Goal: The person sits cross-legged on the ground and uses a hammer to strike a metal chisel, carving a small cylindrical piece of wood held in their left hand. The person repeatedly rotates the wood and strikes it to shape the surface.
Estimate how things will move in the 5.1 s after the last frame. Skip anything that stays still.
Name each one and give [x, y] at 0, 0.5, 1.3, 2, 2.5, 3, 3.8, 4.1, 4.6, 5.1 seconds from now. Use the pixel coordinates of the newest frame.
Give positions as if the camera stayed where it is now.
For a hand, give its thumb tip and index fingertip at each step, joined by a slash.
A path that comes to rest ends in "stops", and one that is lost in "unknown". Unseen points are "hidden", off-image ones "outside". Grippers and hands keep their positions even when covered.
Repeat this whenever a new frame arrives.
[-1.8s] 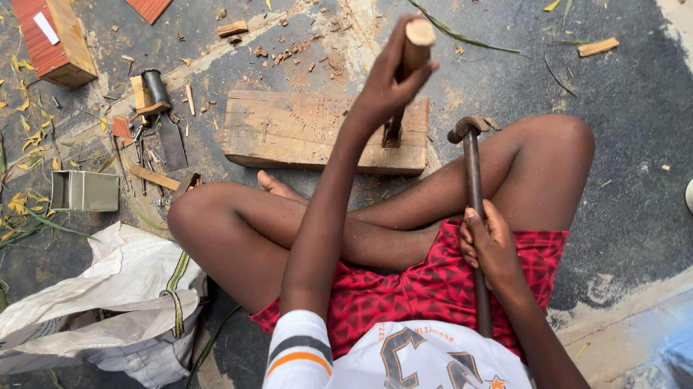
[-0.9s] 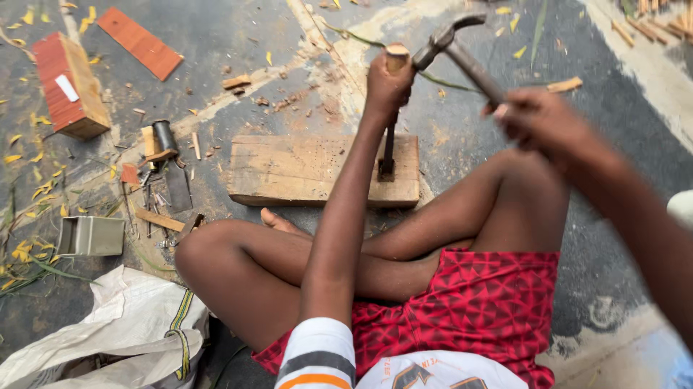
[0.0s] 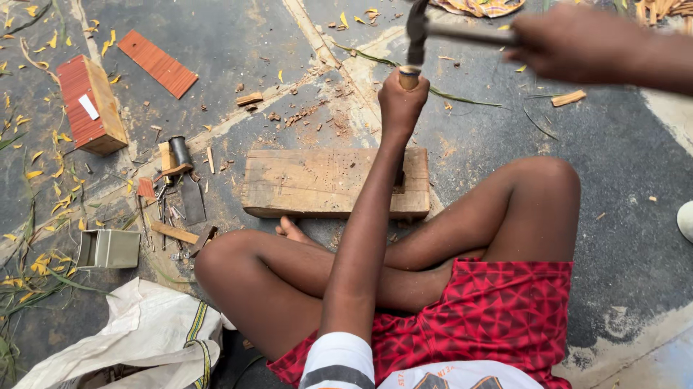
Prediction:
claw hammer: [476, 35] [632, 57] [553, 81] [573, 91] [449, 37] [648, 59] [611, 53] [613, 57] [484, 46] [484, 163]
wooden-handled metal chisel: [405, 113] [405, 110] [403, 115] [406, 113] [406, 118] [407, 115] [410, 118] [412, 112] [420, 122] [414, 127]
left hand: [424, 75]/[415, 80] [423, 79]/[415, 82] [422, 79]/[414, 86] [425, 79]/[418, 85] [428, 83]/[419, 88] [427, 85]/[418, 90] [429, 92]/[420, 97] [433, 87]/[424, 92] [441, 91]/[432, 93] [443, 91]/[427, 105]
right hand: [511, 57]/[534, 48] [520, 32]/[531, 35] [531, 170]/[529, 162] [583, 320]/[567, 301] [586, 318]/[573, 299] [530, 26]/[538, 35] [504, 39]/[513, 39] [499, 54]/[508, 50] [512, 51]/[527, 47] [478, 159]/[473, 166]

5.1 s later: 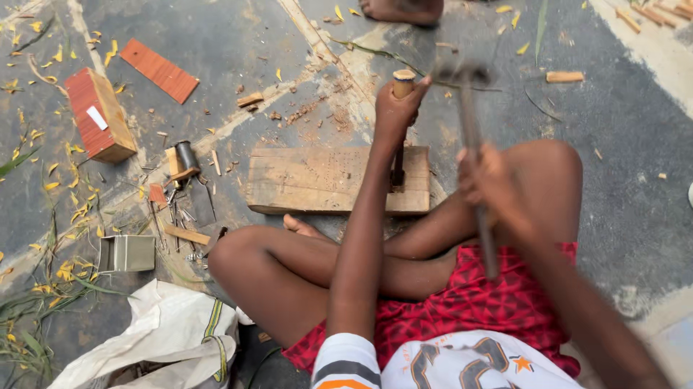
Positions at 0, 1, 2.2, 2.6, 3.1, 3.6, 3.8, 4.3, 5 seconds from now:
claw hammer: [473, 151] [441, 190] [490, 152] [497, 182] [669, 195] [524, 175] [506, 225] [471, 243] [477, 246]
wooden-handled metal chisel: [401, 119] [366, 186] [372, 158] [392, 144] [392, 143] [385, 141] [365, 160] [435, 167] [448, 173]
left hand: [427, 81]/[412, 96] [352, 163]/[355, 181] [391, 145]/[377, 136] [425, 135]/[413, 136] [418, 127]/[408, 134] [418, 133]/[405, 126] [378, 127]/[382, 117] [506, 126]/[487, 148] [509, 118]/[509, 147]
right hand: [467, 147]/[463, 155] [432, 188]/[437, 192] [476, 177]/[478, 169] [504, 210]/[493, 225] [517, 189]/[521, 207] [532, 186]/[535, 214] [506, 226]/[507, 245] [476, 246]/[474, 262] [478, 243]/[475, 259]

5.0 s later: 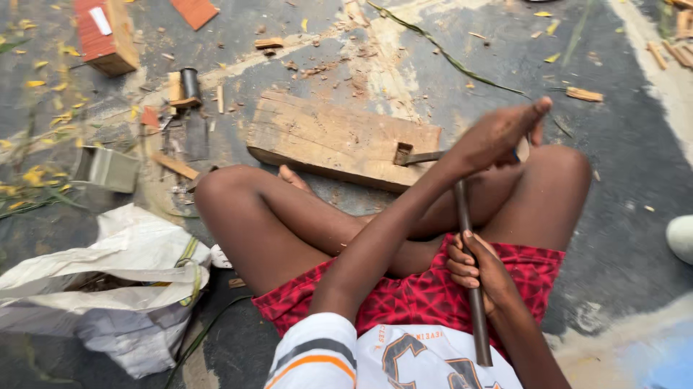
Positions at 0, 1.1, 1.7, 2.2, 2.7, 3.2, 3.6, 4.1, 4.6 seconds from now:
claw hammer: [467, 232] [477, 238] [632, 184] [643, 137] outside [616, 98] [548, 153] [544, 209] [553, 231]
wooden-handled metal chisel: [460, 155] [449, 125] [464, 117] [450, 114] [428, 113] [421, 110] [415, 112] [441, 135] [386, 111]
left hand: [537, 109]/[525, 142] [485, 71]/[488, 113] [510, 134]/[489, 106] [496, 119]/[475, 96] [469, 115]/[442, 111] [458, 111]/[432, 108] [453, 113]/[427, 113] [466, 120]/[460, 116] [407, 75]/[390, 96]
right hand: [468, 230]/[461, 245] [479, 235]/[474, 248] [617, 220]/[597, 211] [623, 184]/[614, 195] [643, 180]/[633, 193] [603, 150]/[606, 171] [543, 167]/[552, 190] [536, 213]/[528, 227] [547, 226]/[539, 241]

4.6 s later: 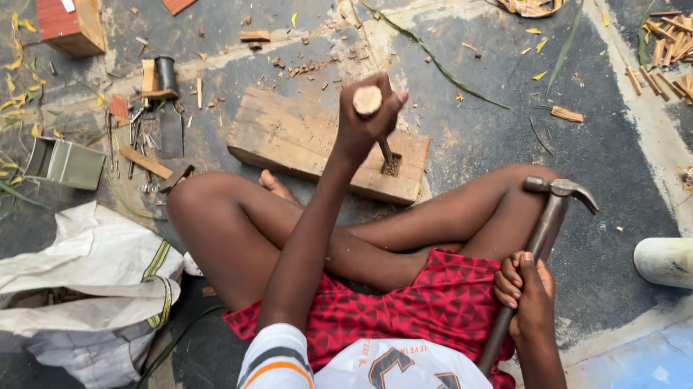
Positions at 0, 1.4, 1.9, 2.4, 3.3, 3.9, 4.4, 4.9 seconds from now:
claw hammer: [533, 257] [522, 213] [518, 219] [505, 238] [499, 259] stops
wooden-handled metal chisel: [377, 128] [439, 131] [434, 129] [436, 140] [423, 130] [405, 120] [392, 121] [440, 157]
left hand: [400, 93]/[382, 113] [480, 142]/[467, 127] [472, 137]/[469, 128] [458, 138]/[462, 131] [448, 127]/[452, 130] [432, 121]/[435, 122] [418, 116]/[418, 117] [445, 152]/[447, 149]
right hand: [528, 252]/[519, 266] [521, 233]/[518, 247] [526, 239]/[521, 248] [497, 245]/[489, 255] [494, 255]/[486, 266] [487, 255]/[482, 266] [492, 256]/[485, 265] [486, 252]/[481, 262]

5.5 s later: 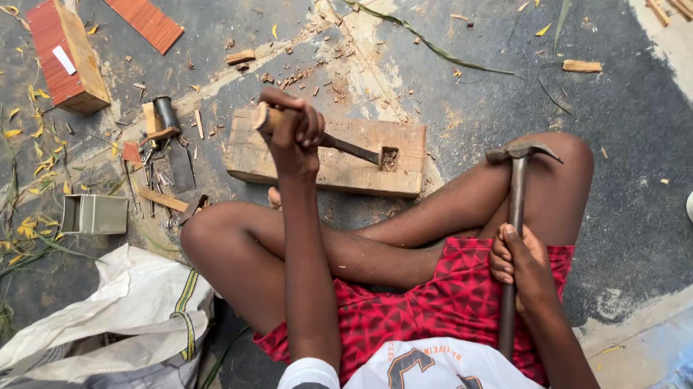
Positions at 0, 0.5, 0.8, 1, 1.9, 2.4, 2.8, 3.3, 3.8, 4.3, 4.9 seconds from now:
claw hammer: [513, 232] [516, 232] [516, 231] [517, 231] [615, 242] [605, 246] [599, 245] [568, 238] [573, 223] [577, 208] [585, 195]
wooden-handled metal chisel: [314, 136] [355, 132] [389, 120] [412, 118] [454, 168] [452, 162] [455, 156] [455, 148] [453, 144] [448, 137] [450, 126]
left hand: [300, 101]/[293, 105] [370, 109]/[373, 111] [420, 107]/[416, 107] [444, 110]/[445, 98] [505, 174]/[516, 164] [502, 166]/[521, 148] [506, 161]/[520, 138] [502, 151]/[514, 129] [503, 146]/[510, 126] [493, 136]/[499, 118] [482, 133]/[490, 108]
right hand: [508, 227]/[505, 238] [509, 228]/[505, 239] [510, 229]/[506, 240] [508, 230]/[507, 238] [589, 261]/[583, 268] [602, 257]/[570, 257] [596, 253]/[569, 257] [566, 251]/[551, 253] [577, 239]/[569, 247] [583, 224]/[571, 234] [579, 220]/[566, 222]

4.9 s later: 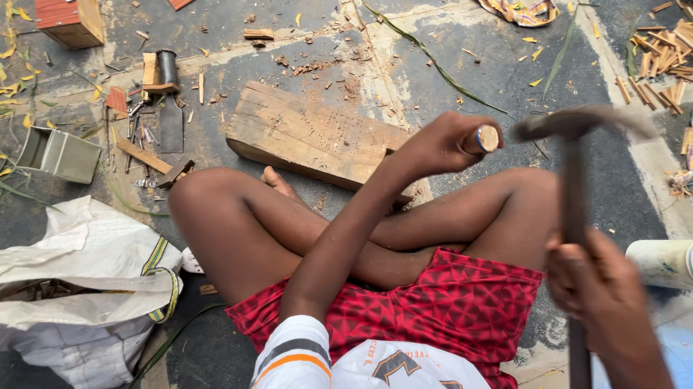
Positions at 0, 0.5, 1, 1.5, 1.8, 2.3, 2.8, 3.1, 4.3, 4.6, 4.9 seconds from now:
claw hammer: [575, 227] [577, 217] [555, 222] [519, 241] [540, 242] [534, 244] [549, 240] [524, 213] [689, 186] [577, 190] [535, 194]
wooden-handled metal chisel: [460, 146] [437, 133] [422, 132] [439, 118] [428, 111] [409, 116] [437, 127] [436, 132] [429, 133] [415, 124] [412, 121]
left hand: [489, 158]/[501, 136] [474, 141]/[472, 134] [463, 129]/[466, 120] [458, 132]/[469, 94] [458, 120]/[446, 87] [448, 105]/[425, 121] [478, 131]/[455, 129] [478, 140]/[476, 115] [452, 133]/[460, 129] [438, 118]/[445, 119] [437, 118]/[443, 116]
right hand: [567, 248]/[553, 249] [576, 249]/[558, 237] [536, 243]/[533, 239] [505, 257]/[497, 253] [527, 257]/[516, 252] [522, 259]/[511, 253] [532, 262]/[521, 255] [520, 234]/[508, 236] [617, 231]/[604, 231] [576, 223]/[569, 217] [540, 207]/[547, 195]

